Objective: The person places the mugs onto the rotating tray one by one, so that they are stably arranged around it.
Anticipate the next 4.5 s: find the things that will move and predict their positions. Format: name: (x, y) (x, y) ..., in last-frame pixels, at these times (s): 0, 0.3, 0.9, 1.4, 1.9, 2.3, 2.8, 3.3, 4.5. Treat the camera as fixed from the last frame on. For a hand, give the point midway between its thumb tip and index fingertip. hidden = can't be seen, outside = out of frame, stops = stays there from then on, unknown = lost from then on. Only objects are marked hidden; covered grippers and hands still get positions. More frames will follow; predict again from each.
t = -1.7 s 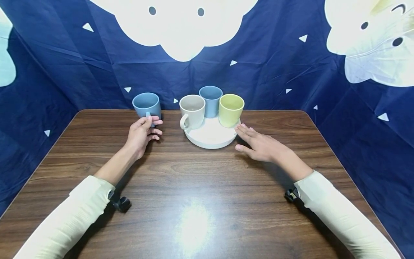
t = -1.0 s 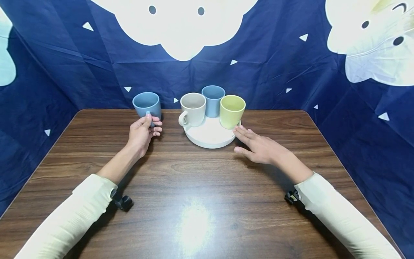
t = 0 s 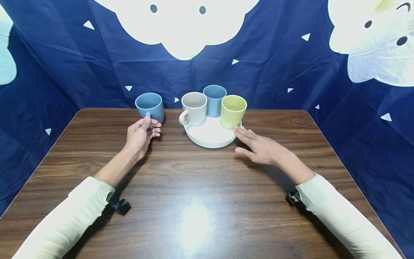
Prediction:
blue mug: (150, 106) (148, 107) (150, 110) (151, 114) (149, 118) (149, 120) (150, 122) (154, 125) (172, 131)
left hand: (146, 118) (146, 119) (146, 123) (145, 128) (144, 133) (143, 136) (143, 139) (145, 142) (158, 151)

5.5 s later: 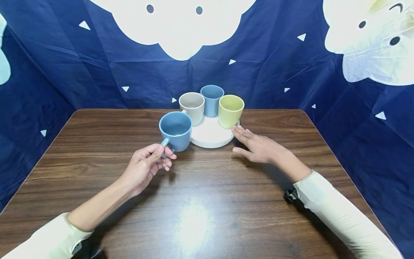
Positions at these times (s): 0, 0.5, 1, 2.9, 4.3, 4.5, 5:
blue mug: (176, 130) (180, 128) (185, 125) (200, 118) (207, 118) stops
left hand: (162, 151) (166, 148) (171, 144) (186, 136) (195, 134) stops

